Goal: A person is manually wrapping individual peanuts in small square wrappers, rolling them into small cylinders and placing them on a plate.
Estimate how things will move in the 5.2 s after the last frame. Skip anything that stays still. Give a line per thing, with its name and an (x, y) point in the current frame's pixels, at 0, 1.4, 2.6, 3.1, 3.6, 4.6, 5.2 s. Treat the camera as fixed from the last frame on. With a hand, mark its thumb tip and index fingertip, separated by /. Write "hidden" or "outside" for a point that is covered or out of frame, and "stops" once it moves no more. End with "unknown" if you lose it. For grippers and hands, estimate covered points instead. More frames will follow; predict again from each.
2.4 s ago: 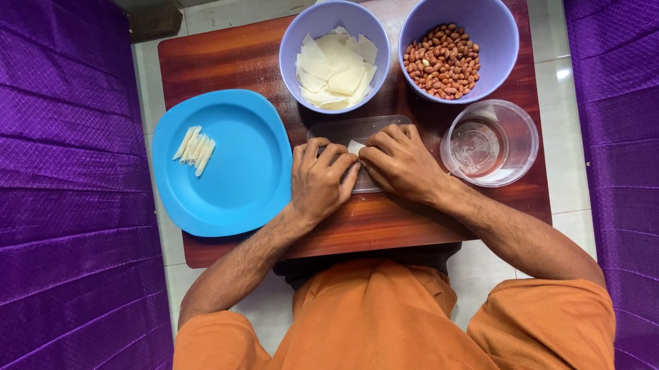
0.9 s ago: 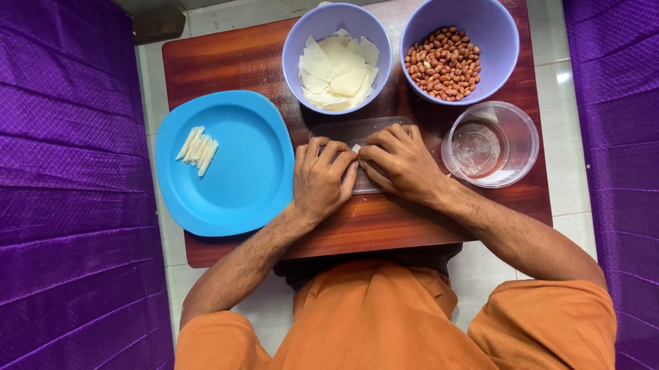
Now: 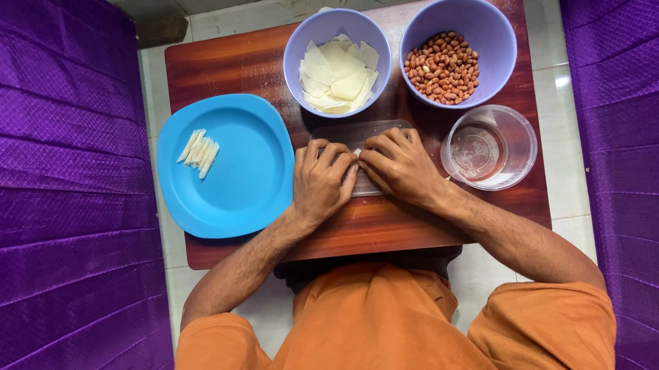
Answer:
small white pastry wrapper: (357, 153) (365, 162) (366, 163) (371, 161) (371, 148) (384, 136) (381, 137)
left hand: (354, 163)/(354, 159) (361, 161)/(365, 155) (357, 161)/(345, 134) (368, 175)/(366, 159) (377, 157)/(360, 117) (384, 142)/(358, 93) (382, 146)/(362, 104)
right hand: (364, 158)/(363, 155) (367, 159)/(367, 158) (366, 164)/(365, 158) (373, 163)/(374, 159) (378, 162)/(376, 156) (427, 183)/(451, 149) (430, 184)/(453, 146)

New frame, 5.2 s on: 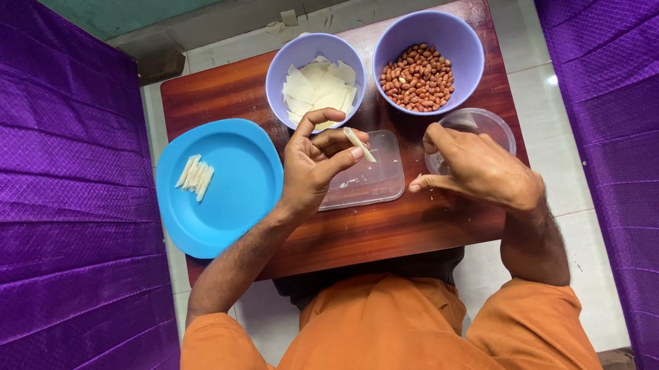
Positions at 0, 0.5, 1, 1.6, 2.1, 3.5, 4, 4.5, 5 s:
small white pastry wrapper: (359, 145) (355, 144) (363, 155) (368, 159) (363, 154) (372, 162) stops
left hand: (361, 153)/(340, 116) (351, 156)/(333, 112) (363, 163)/(341, 114) (368, 168)/(347, 118) (366, 160)/(335, 111) (381, 170)/(352, 122) (379, 169)/(354, 126) stops
right hand: (415, 186)/(434, 149) (427, 137)/(443, 120) (397, 181)/(411, 197) (392, 183)/(404, 192) (373, 179)/(368, 146) (378, 161)/(378, 153) stops

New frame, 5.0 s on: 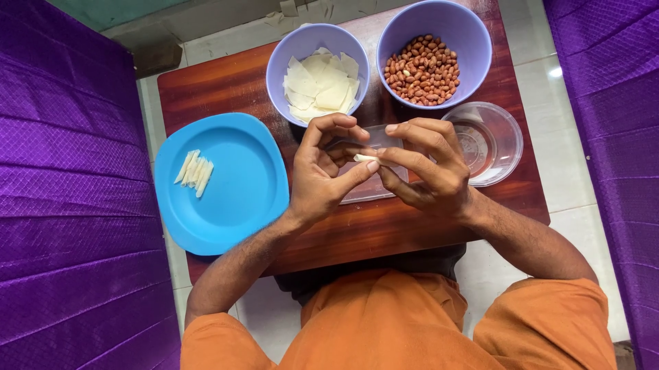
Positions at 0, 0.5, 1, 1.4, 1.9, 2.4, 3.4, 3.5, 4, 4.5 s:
left hand: (377, 165)/(353, 121) (364, 152)/(343, 115) (361, 150)/(341, 117) (361, 151)/(342, 120) (372, 157)/(352, 124) (364, 164)/(358, 135) (359, 158)/(353, 141) (358, 157)/(348, 143) (368, 158)/(360, 158) (369, 160)/(361, 160)
right hand: (377, 158)/(379, 152) (373, 162)/(382, 138) (385, 155)/(388, 150) (385, 155)/(389, 154) (374, 158)/(376, 150) (389, 150)/(390, 143) (380, 157)/(384, 150) stops

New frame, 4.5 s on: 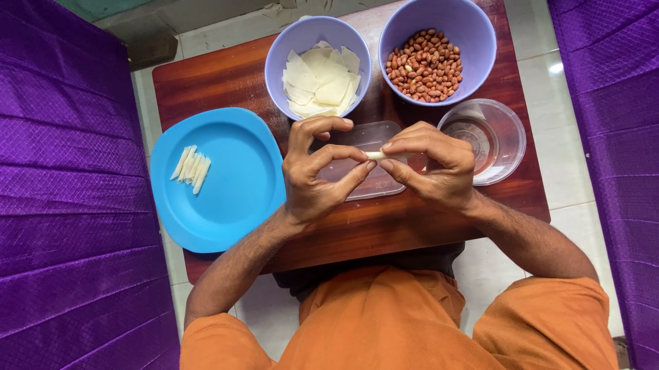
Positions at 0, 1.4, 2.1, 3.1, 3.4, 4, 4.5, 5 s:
left hand: (372, 157)/(364, 158) (369, 161)/(360, 158) (364, 162)/(362, 146) (382, 175)/(371, 136) (379, 171)/(369, 139) (368, 156)/(361, 138) (371, 159)/(366, 148) (367, 156)/(361, 139)
right hand: (384, 157)/(387, 149) (388, 160)/(392, 150) (383, 163)/(387, 156) (381, 162)/(389, 157) (375, 163)/(381, 161) (388, 155)/(392, 148) (389, 150)/(394, 144) (386, 156)/(395, 144)

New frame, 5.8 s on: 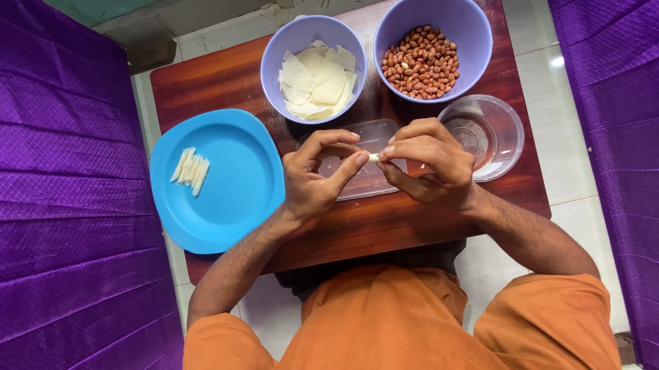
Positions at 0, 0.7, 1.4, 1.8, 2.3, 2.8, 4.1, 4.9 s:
left hand: (365, 155)/(357, 138) (364, 156)/(358, 140) (364, 154)/(359, 140) (364, 158)/(362, 148) (364, 160)/(360, 149) (367, 164)/(362, 149) (372, 165)/(368, 156) (379, 171)/(354, 126)
right hand: (381, 154)/(388, 149) (381, 155)/(386, 151) (382, 151)/(388, 144) (382, 151)/(389, 135) (383, 154)/(389, 144) (382, 151)/(386, 143) (374, 160)/(380, 147) (378, 156)/(385, 144)

